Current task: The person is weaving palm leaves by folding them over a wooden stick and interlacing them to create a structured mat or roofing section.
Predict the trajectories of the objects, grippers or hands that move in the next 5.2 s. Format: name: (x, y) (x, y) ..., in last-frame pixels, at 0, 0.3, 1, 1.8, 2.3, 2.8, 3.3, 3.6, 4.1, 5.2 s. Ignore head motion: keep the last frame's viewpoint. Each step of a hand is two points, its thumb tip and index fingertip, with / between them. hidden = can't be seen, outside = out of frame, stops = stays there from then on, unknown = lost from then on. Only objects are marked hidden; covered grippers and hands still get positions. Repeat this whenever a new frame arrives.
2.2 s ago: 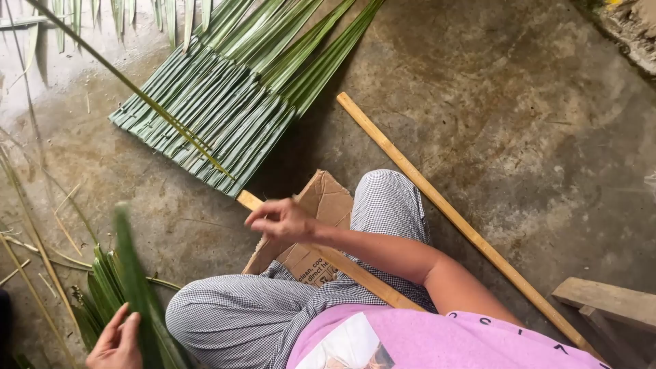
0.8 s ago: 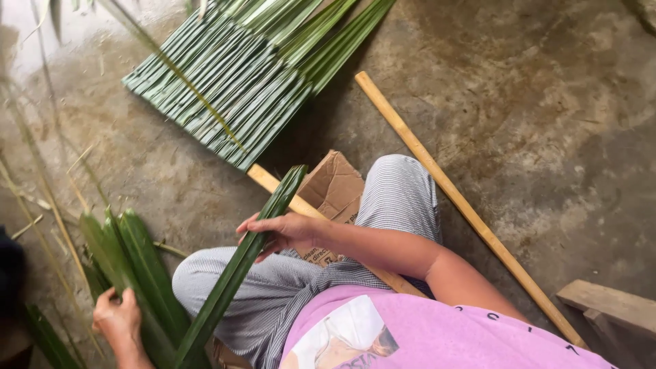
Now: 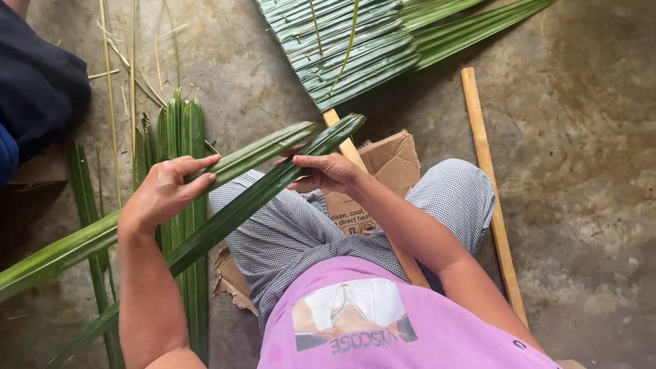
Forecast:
dark green palm leaf: (223, 223) (229, 206) (237, 174) (262, 152) (266, 158) (267, 159) (259, 161) (258, 162) (253, 166) (268, 161)
light green palm leaf: (154, 205) (185, 194) (232, 158) (261, 138) (266, 146) (267, 147) (255, 150) (256, 151) (252, 153) (264, 153)
left hand: (210, 181)/(217, 161) (268, 152)/(276, 129) (317, 124)/(323, 106) (331, 128)/(318, 99) (327, 134)/(322, 108) (325, 135)/(320, 109) (313, 125)/(302, 123) (298, 124)/(296, 125) (298, 125)/(292, 125) (334, 105)/(320, 127)
right hand: (298, 157)/(285, 151) (312, 145)/(302, 143) (353, 109)/(348, 120) (379, 84)/(376, 92) (379, 84)/(377, 90) (357, 92)/(359, 104) (335, 102)/(342, 107) stops

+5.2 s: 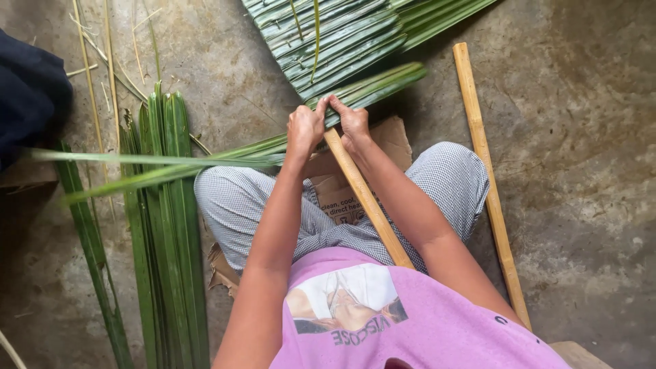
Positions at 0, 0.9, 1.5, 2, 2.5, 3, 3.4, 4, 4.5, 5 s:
dark green palm leaf: (261, 159) (271, 142) (385, 86) (388, 85) (386, 86) (386, 88) (381, 96) stops
light green palm leaf: (256, 151) (266, 132) (380, 64) (394, 66) (407, 63) (413, 64) (415, 76) stops
left hand: (326, 99)/(314, 121) (319, 100)/(320, 106) (317, 99)/(321, 105) (317, 98)/(323, 102) (318, 100)/(322, 102) (317, 98)/(320, 104) (305, 105)/(312, 99) (296, 103)/(314, 108) (301, 94)/(302, 101) (305, 87)/(310, 92)
right hand: (328, 97)/(336, 103) (353, 100)/(333, 109) (396, 61)/(408, 69) (411, 54)/(405, 56) (388, 60)/(383, 70) (387, 63)/(384, 73) (390, 72)/(392, 86) stops

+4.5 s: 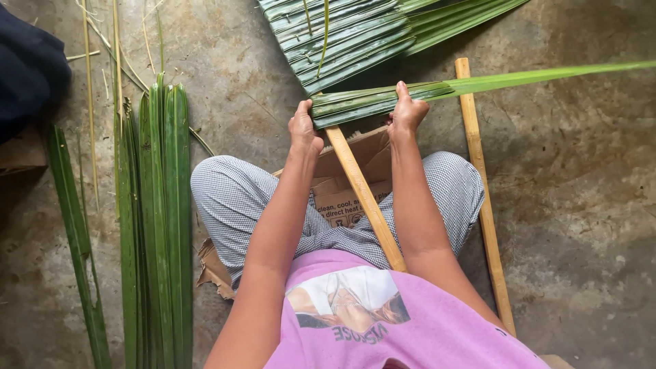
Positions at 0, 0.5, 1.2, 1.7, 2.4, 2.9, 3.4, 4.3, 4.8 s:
light green palm leaf: (422, 89) (424, 90) (421, 78) (423, 88) (425, 106) (423, 86) (423, 82) (424, 87) (423, 88)
left hand: (309, 97)/(309, 104) (314, 91)/(318, 96) (303, 106)/(311, 102) (309, 104)/(315, 98) (310, 104)/(310, 102) (302, 112)/(321, 117) (313, 117)/(329, 122) (314, 123)/(331, 120) (315, 121)/(338, 125)
right hand: (403, 81)/(404, 98) (401, 83)/(399, 99) (399, 71)/(402, 85) (402, 79)/(403, 92) (404, 94)/(403, 107) (402, 74)/(403, 87) (403, 70)/(404, 84) stops

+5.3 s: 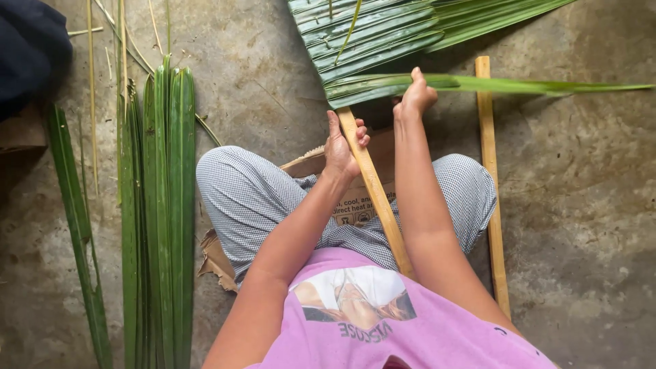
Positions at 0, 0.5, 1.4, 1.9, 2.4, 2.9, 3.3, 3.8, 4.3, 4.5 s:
dark green palm leaf: (396, 89) (399, 82) (406, 82) (412, 72) (412, 78) (420, 74) (420, 72) (412, 79) stops
light green palm leaf: (436, 81) (440, 69) (438, 60) (441, 51) (443, 58) (447, 55) (448, 52) (443, 59) stops
thin green stitching strip: (350, 31) (350, 31) (350, 31) (350, 31) (350, 31) (350, 31) (350, 31) (310, 2) (319, 7) (321, 6)
left hand: (328, 113)/(352, 122) (328, 111)/(351, 120) (335, 83)/(337, 89) (334, 79)/(334, 83) (332, 72)/(320, 74) (327, 7)/(328, 9) outside (333, 61)/(333, 60) (340, 68)/(341, 67) (342, 69)/(343, 68)
right hand: (420, 67)/(420, 78) (423, 60)/(416, 67) (413, 53)/(407, 61) (387, 61)/(379, 75) (348, 68)/(361, 80) (353, 77)/(352, 75) (354, 71)/(352, 90) (350, 68)/(363, 85) stops

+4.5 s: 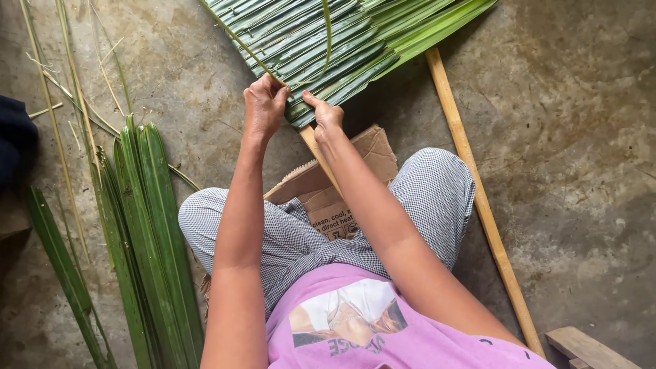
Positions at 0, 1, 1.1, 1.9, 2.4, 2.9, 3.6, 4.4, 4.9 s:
woven palm leaf panel: (320, 46) (320, 46) (320, 46) (311, 33) (316, 42) (316, 49) (317, 49) (315, 49) (311, 48)
thin green stitching strip: (241, 44) (263, 32) (260, 30) (277, 27) (282, 80) (262, 67) (261, 69) (254, 73) (258, 74)
left hand: (288, 91)/(289, 90) (296, 95)/(291, 96) (295, 93)/(289, 96) (297, 105)/(292, 103) (291, 153)/(290, 141) (283, 126)/(283, 121) (306, 123)/(304, 129) (313, 124)/(308, 124) (313, 124)/(308, 125)

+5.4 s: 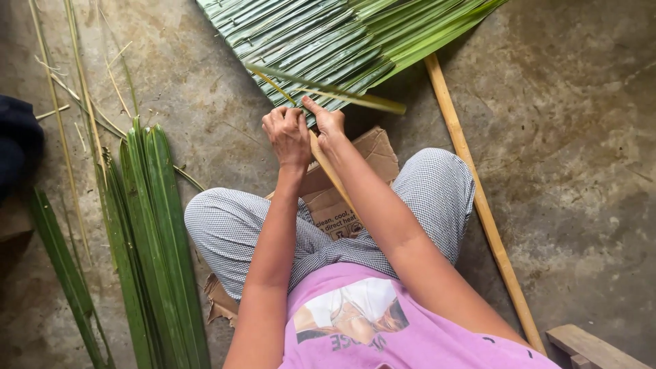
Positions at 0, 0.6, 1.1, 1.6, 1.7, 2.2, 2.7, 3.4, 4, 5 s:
thin green stitching strip: (269, 80) (266, 55) (272, 53) (277, 51) (276, 51) (272, 59) (274, 62) (273, 59) (303, 68) (286, 76)
right hand: (304, 98)/(316, 107) (297, 100)/(314, 108) (306, 102)/(309, 108) (308, 103)/(310, 109) (307, 103)/(310, 109) (303, 104)/(306, 107) (304, 103)/(308, 110) (299, 98)/(313, 107) (311, 111)/(312, 122) (307, 95)/(318, 102)

